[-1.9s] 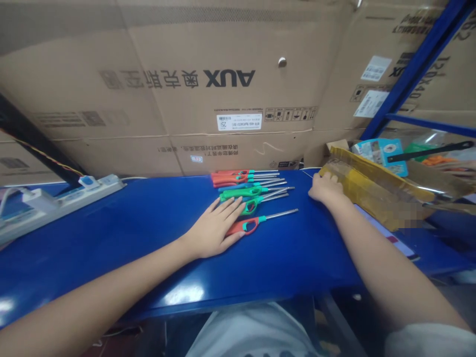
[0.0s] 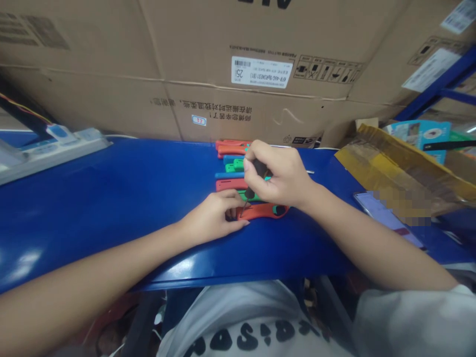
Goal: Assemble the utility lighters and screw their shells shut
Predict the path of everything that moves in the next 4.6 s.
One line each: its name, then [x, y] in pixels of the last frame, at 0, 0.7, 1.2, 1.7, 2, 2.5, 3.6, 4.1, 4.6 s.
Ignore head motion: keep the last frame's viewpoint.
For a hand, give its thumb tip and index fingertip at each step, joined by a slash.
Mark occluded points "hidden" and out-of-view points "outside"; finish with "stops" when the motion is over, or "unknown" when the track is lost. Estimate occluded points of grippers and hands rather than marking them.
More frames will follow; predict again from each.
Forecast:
black and yellow screwdriver: [254, 177] [251, 175] [247, 177] [247, 182] [246, 182] [246, 187] [252, 180] [248, 177] [250, 176]
left hand: [247, 221]/[249, 212] [246, 221]/[250, 211] [245, 221]/[249, 213] [246, 221]/[254, 214] [246, 222]/[249, 214] [245, 223]/[241, 216] [246, 223]/[243, 215] [245, 223]/[241, 217] [246, 224]/[240, 217]
right hand: [249, 165]/[252, 174] [244, 167]/[244, 173] [234, 167]/[240, 175] [230, 183]/[230, 180] [231, 185]/[227, 176] [239, 178]/[230, 172] [240, 178]/[233, 169] [244, 179]/[242, 173] [241, 175]/[240, 171]

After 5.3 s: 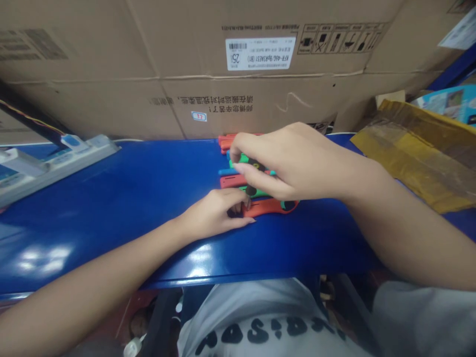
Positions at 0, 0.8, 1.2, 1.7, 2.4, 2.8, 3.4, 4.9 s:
black and yellow screwdriver: [253, 174] [248, 174] [249, 172] [247, 173] [247, 170] [257, 163] [283, 150] [254, 158]
orange-red utility lighter: [273, 206] [267, 208] [272, 207] [265, 207] [262, 210] [275, 205] [286, 203] [273, 213]
left hand: [252, 220]/[245, 214] [253, 220]/[245, 213] [253, 220]/[247, 213] [254, 219]/[248, 211] [253, 219]/[247, 211] [255, 222]/[247, 212] [252, 210]/[247, 210] [225, 181]/[223, 178]
right hand: [243, 169]/[237, 161] [245, 169]/[243, 164] [240, 167]/[237, 158] [243, 171]/[239, 162] [241, 173]/[233, 155] [251, 164]/[241, 154] [279, 154]/[280, 155] [249, 154]/[245, 151]

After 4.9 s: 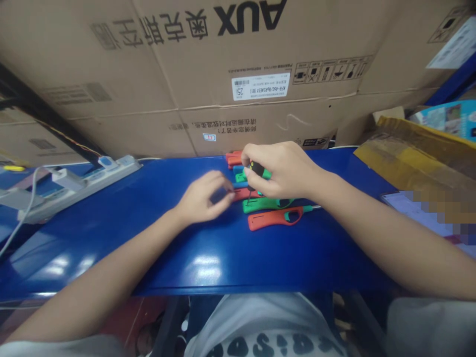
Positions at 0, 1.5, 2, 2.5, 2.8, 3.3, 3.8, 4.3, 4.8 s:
black and yellow screwdriver: [255, 175] [234, 183] [243, 188] [239, 189] [237, 191] [241, 190] [246, 187] [244, 187] [242, 186]
green utility lighter: [269, 203] [264, 213] [264, 214] [256, 219] [254, 221] [257, 220] [270, 216] stops
left hand: [231, 195]/[230, 192] [268, 239]/[266, 195] [258, 236]/[259, 205] [254, 240]/[262, 213] [258, 241]/[266, 206] [247, 231]/[260, 217] [248, 230]/[256, 217] stops
right hand: [250, 172]/[247, 169] [226, 186]/[228, 180] [234, 190]/[229, 187] [232, 192]/[227, 187] [235, 194]/[229, 188] [234, 189]/[230, 186] [241, 184]/[235, 178] [237, 183]/[226, 173] [233, 184]/[227, 174]

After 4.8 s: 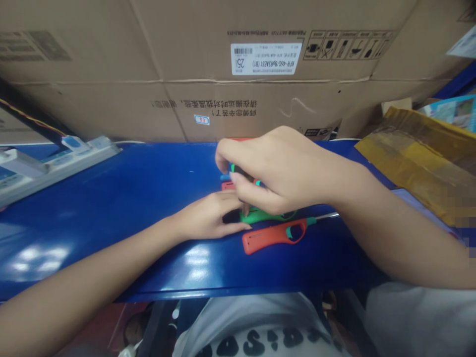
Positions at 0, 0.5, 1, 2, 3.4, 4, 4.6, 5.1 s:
black and yellow screwdriver: [242, 179] [237, 178] [247, 184] [246, 182] [270, 151] [277, 155] [282, 155] [283, 154]
green utility lighter: [269, 215] [258, 217] [253, 219] [255, 218] [275, 211] [275, 215] stops
red utility lighter: [231, 186] [231, 186] [231, 186] [231, 186] [231, 186] [263, 196] [269, 198] [265, 199]
left hand: [249, 229]/[252, 216] [249, 228]/[252, 214] [249, 229]/[255, 210] [249, 229]/[253, 212] [252, 213]/[238, 215] [248, 217]/[239, 219] [238, 198]/[226, 204] [191, 163]/[186, 172]
right hand: [232, 177]/[224, 164] [231, 179]/[226, 166] [237, 185]/[232, 175] [239, 187]/[231, 174] [267, 156]/[271, 158] [271, 162]/[281, 164] [275, 164]/[283, 165] [276, 161]/[290, 163]

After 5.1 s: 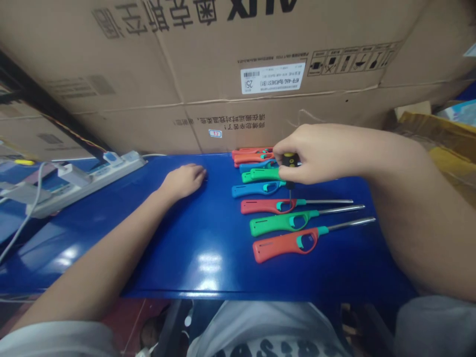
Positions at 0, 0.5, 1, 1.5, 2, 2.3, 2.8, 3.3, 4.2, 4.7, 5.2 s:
black and yellow screwdriver: [289, 164] [258, 166] [255, 171] [236, 171] [242, 175] [243, 170] [241, 174] [244, 176] stops
left hand: [205, 172]/[201, 180] [241, 209]/[247, 196] [248, 218]/[253, 205] [247, 218]/[252, 207] [249, 219]/[249, 208] [248, 219]/[249, 207] [247, 220]/[247, 209] stops
right hand: [283, 171]/[296, 172] [252, 173]/[259, 174] [250, 179]/[255, 181] [227, 168]/[226, 163] [237, 170]/[238, 170] [237, 168]/[231, 160] [233, 177]/[233, 169] [235, 178]/[236, 174] [237, 172]/[239, 170] [237, 178]/[234, 169] [236, 179]/[232, 172]

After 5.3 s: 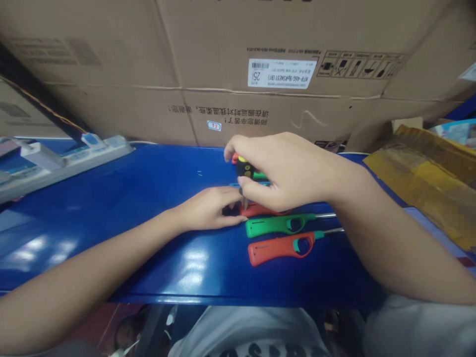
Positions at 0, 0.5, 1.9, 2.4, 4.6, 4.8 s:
left hand: [245, 220]/[245, 211] [245, 220]/[244, 212] [247, 220]/[243, 212] [247, 220]/[244, 211] [249, 205]/[240, 204] [245, 210]/[241, 211]

